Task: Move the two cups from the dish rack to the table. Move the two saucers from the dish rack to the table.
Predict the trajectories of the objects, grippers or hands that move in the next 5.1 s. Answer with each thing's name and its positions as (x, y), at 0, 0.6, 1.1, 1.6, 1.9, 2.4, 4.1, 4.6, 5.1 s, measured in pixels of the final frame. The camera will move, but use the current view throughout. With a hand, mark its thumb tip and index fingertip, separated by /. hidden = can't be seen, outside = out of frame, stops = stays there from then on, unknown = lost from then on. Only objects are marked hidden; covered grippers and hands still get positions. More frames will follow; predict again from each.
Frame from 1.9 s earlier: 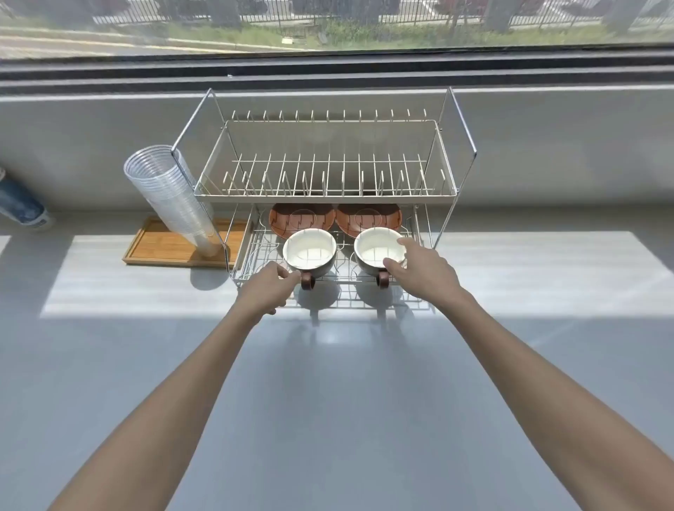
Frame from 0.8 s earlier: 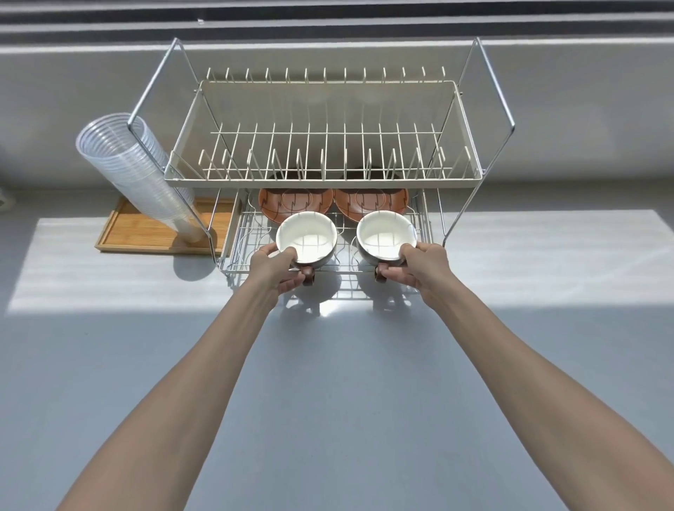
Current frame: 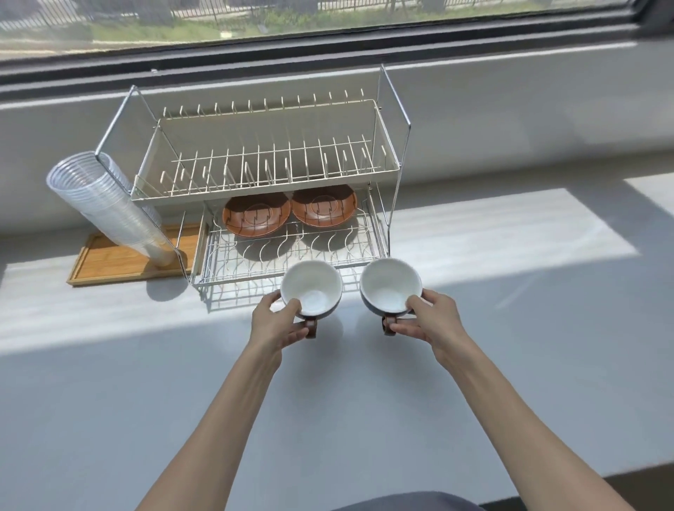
brown cup with white interior: (312, 290) (411, 303) (439, 297) stops
brown cup with white interior: (391, 288) (485, 317) (512, 319) (512, 324) (512, 324) (503, 330) stops
left hand: (296, 307)/(284, 292) (393, 316)/(383, 299) (420, 311)/(410, 293) (422, 313)/(415, 296) (421, 313)/(415, 296) (423, 307)/(414, 295) (304, 216)/(290, 217) (309, 219)/(296, 225) (315, 228)/(302, 223)
right hand: (409, 307)/(401, 298) (502, 343)/(492, 329) (525, 346)/(518, 332) (522, 351)/(522, 335) (524, 352)/(522, 334) (531, 347)/(525, 334) (329, 208)/(338, 187) (362, 208)/(334, 182) (345, 202)/(345, 208)

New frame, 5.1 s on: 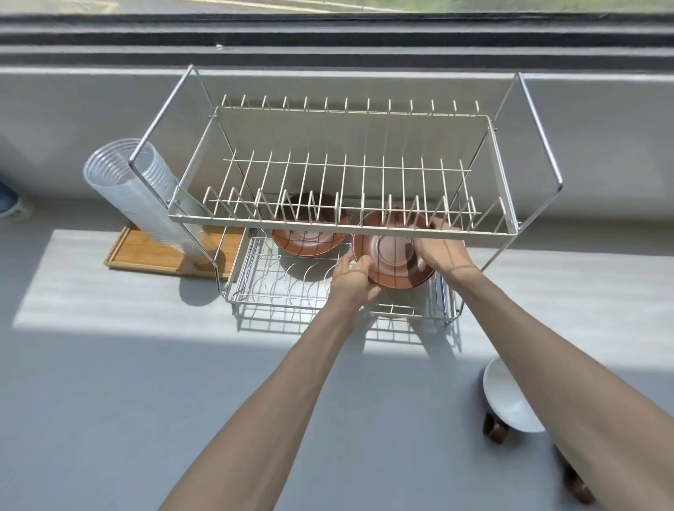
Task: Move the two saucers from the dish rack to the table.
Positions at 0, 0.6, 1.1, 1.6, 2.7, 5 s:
brown saucer: (394, 251) (374, 339) (416, 449) outside outside outside
left hand: (374, 266)/(358, 252) (333, 357)/(345, 356) (370, 467)/(382, 487) outside outside/(476, 479) (274, 210)/(283, 218)
right hand: (417, 238)/(417, 248) (408, 323)/(405, 324) (466, 455)/(466, 435) outside outside (317, 226)/(345, 244)

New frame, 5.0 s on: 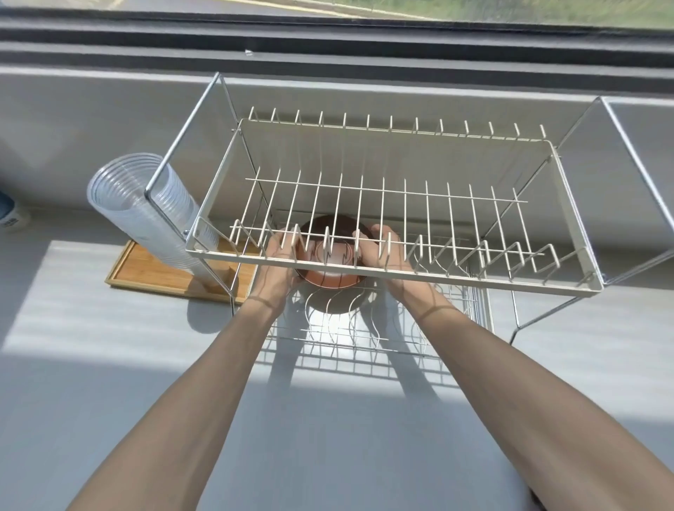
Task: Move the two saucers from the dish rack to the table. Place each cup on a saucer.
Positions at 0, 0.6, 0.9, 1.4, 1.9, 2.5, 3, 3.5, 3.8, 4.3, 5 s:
brown saucer: (331, 252) (354, 305) (377, 379) outside outside outside outside stops
left hand: (300, 236)/(308, 244) (313, 281)/(303, 269) (330, 356)/(314, 333) (393, 493)/(367, 442) outside/(398, 484) outside/(413, 495) outside/(424, 498) outside outside outside outside
right hand: (350, 257)/(377, 275) (387, 285)/(394, 277) (418, 363)/(423, 338) outside/(487, 470) outside outside outside outside outside outside outside

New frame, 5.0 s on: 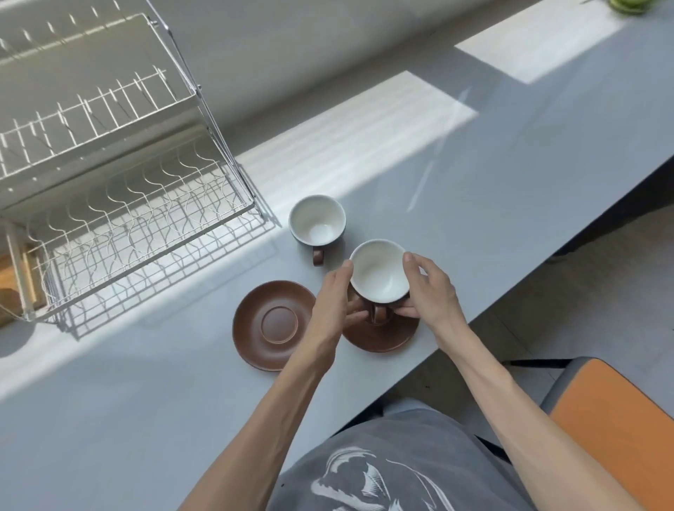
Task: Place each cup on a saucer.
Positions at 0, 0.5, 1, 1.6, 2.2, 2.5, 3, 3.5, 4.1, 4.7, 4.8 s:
brown cup with white interior: (317, 222) (317, 222) (317, 222) (317, 222) (317, 222) (317, 222) (315, 226) (287, 258) (271, 319) stops
brown cup with white interior: (380, 273) (373, 301) (376, 302) stops
left hand: (351, 259)/(361, 258) (341, 286)/(350, 286) (343, 293)/(348, 297) (349, 298)/(350, 296) (274, 238)/(264, 227) (290, 219)/(277, 210) (286, 220)/(293, 225) (249, 252)/(261, 257) (231, 316)/(249, 315) (231, 331)/(241, 330) (228, 331)/(236, 330)
right hand: (406, 255)/(402, 256) (398, 282)/(393, 282) (400, 286)/(397, 284) (402, 274)/(399, 283) (347, 210)/(357, 198) (323, 209)/(340, 192) (326, 204)/(329, 208) (298, 235)/(305, 236) (279, 292)/(282, 291) (292, 300)/(286, 299) (297, 300)/(296, 299)

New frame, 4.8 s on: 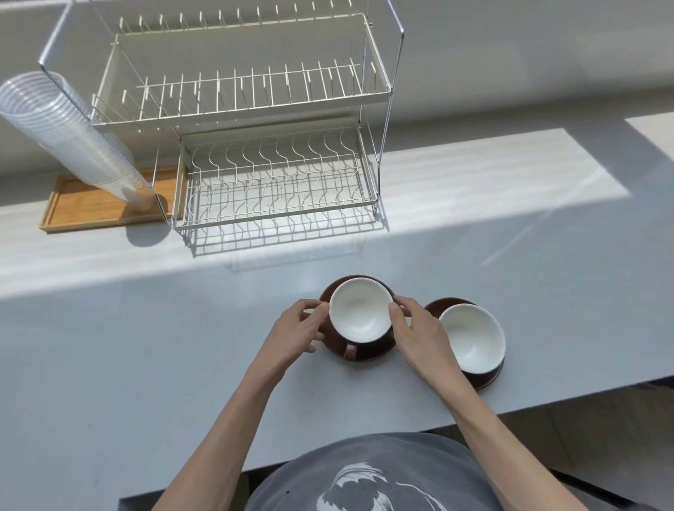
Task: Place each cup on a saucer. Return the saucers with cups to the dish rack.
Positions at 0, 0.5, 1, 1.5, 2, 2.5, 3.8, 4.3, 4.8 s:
brown cup with white interior: (361, 311) (362, 312) (350, 300) (331, 282) (311, 210) (312, 150) stops
brown saucer: (358, 320) (359, 320) (349, 310) (331, 295) (314, 227) (314, 169) (317, 163) stops
left hand: (325, 302)/(327, 305) (339, 287)/(335, 287) (322, 293)/(317, 291) (302, 277)/(292, 274) (280, 205)/(273, 205) (286, 149)/(284, 148) (318, 207)/(315, 203) (376, 263)/(371, 240) (441, 306)/(427, 295)
right hand: (393, 302)/(388, 301) (393, 312)/(395, 301) (381, 289)/(374, 283) (360, 265)/(350, 267) (343, 191)/(332, 206) (342, 140)/(339, 154) (342, 206)/(345, 203) (403, 256)/(409, 238) (489, 314)/(494, 303)

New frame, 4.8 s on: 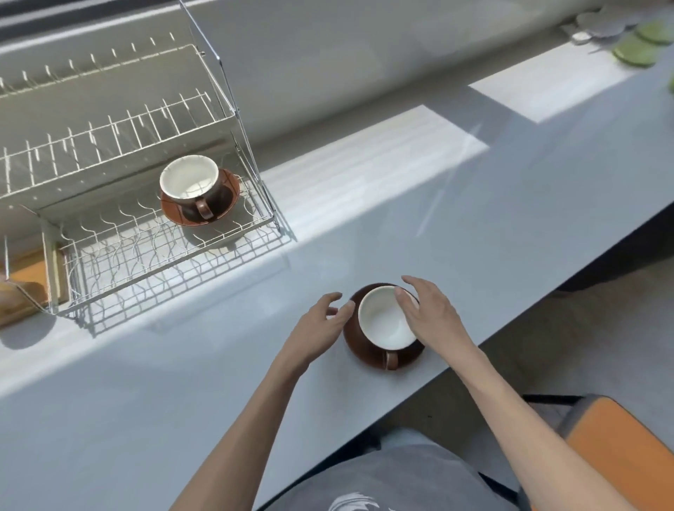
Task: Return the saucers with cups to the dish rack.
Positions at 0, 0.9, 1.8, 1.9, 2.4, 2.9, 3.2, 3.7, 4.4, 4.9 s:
brown cup with white interior: (389, 319) (362, 317) (200, 304) (177, 291) (108, 244) (82, 221) stops
brown saucer: (383, 329) (359, 328) (209, 318) (187, 306) (118, 258) (91, 235) (88, 234) (83, 234) stops
left hand: (352, 299)/(342, 291) (335, 310)/(327, 300) (155, 309)/(164, 306) (130, 298)/(141, 296) (61, 244)/(75, 244) (20, 211)/(55, 227) (22, 212)/(62, 231) (64, 231)/(69, 236) (132, 199)/(103, 185) (159, 187)/(146, 192)
right hand: (397, 290)/(402, 277) (387, 292)/(380, 308) (215, 264)/(215, 280) (192, 250)/(193, 268) (121, 209)/(131, 220) (109, 189)/(110, 208) (111, 194)/(111, 204) (110, 201)/(125, 214) (155, 191)/(172, 162) (202, 172)/(220, 170)

